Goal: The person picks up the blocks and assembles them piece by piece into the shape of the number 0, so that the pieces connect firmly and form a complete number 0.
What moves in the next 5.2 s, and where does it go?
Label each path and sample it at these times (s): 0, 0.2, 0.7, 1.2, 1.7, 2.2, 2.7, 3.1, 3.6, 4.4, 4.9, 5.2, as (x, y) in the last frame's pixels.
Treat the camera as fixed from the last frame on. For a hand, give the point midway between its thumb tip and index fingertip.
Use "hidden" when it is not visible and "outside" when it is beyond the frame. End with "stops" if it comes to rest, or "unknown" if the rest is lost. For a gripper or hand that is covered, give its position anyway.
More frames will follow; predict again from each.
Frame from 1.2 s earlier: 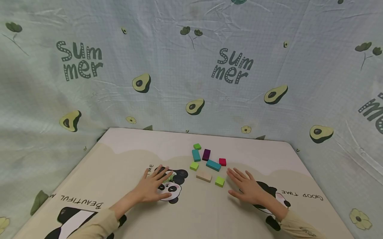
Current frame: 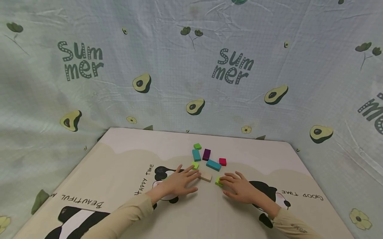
long natural wood block: (205, 177) (205, 177) (205, 177) (204, 179) (204, 185) (204, 188) stops
small lime green block: (220, 181) (220, 181) (220, 181) (220, 181) (220, 181) (220, 181) (220, 181) (219, 181) (220, 184) (217, 189) stops
left hand: (196, 181) (200, 181) (203, 182) (202, 185) (202, 193) unknown
right hand: (218, 186) (218, 187) (219, 188) (219, 188) (219, 188) (218, 188) (219, 189) (219, 189) (218, 193) (214, 198) stops

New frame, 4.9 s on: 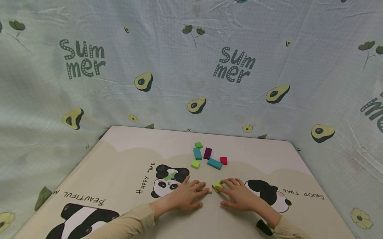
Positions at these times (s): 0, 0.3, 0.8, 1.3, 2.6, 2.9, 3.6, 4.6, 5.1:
small lime green block: (196, 164) (196, 164) (196, 164) (196, 164) (196, 164) (196, 164) (195, 165) (193, 177) (192, 180)

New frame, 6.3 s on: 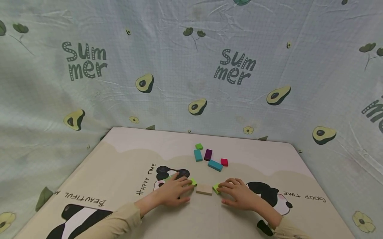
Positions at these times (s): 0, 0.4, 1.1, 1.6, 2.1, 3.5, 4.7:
long teal block: (215, 165) (215, 165) (215, 166) (215, 166) (215, 167) (220, 175) (222, 176)
right hand: (216, 196) (217, 192) (217, 173) (214, 166) (214, 169) (219, 177) (219, 178)

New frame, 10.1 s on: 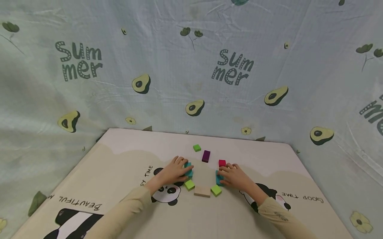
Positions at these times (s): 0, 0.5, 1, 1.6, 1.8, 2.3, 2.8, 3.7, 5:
right hand: (216, 178) (216, 178) (216, 179) (216, 179) (216, 179) (216, 178) (216, 179) (219, 172) (220, 163)

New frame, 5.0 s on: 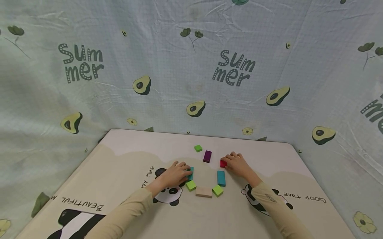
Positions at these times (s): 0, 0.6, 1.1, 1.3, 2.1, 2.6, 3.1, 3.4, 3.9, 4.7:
right hand: (221, 164) (220, 164) (217, 165) (216, 166) (215, 167) (215, 166) (216, 166) (217, 167) (216, 172) (216, 172)

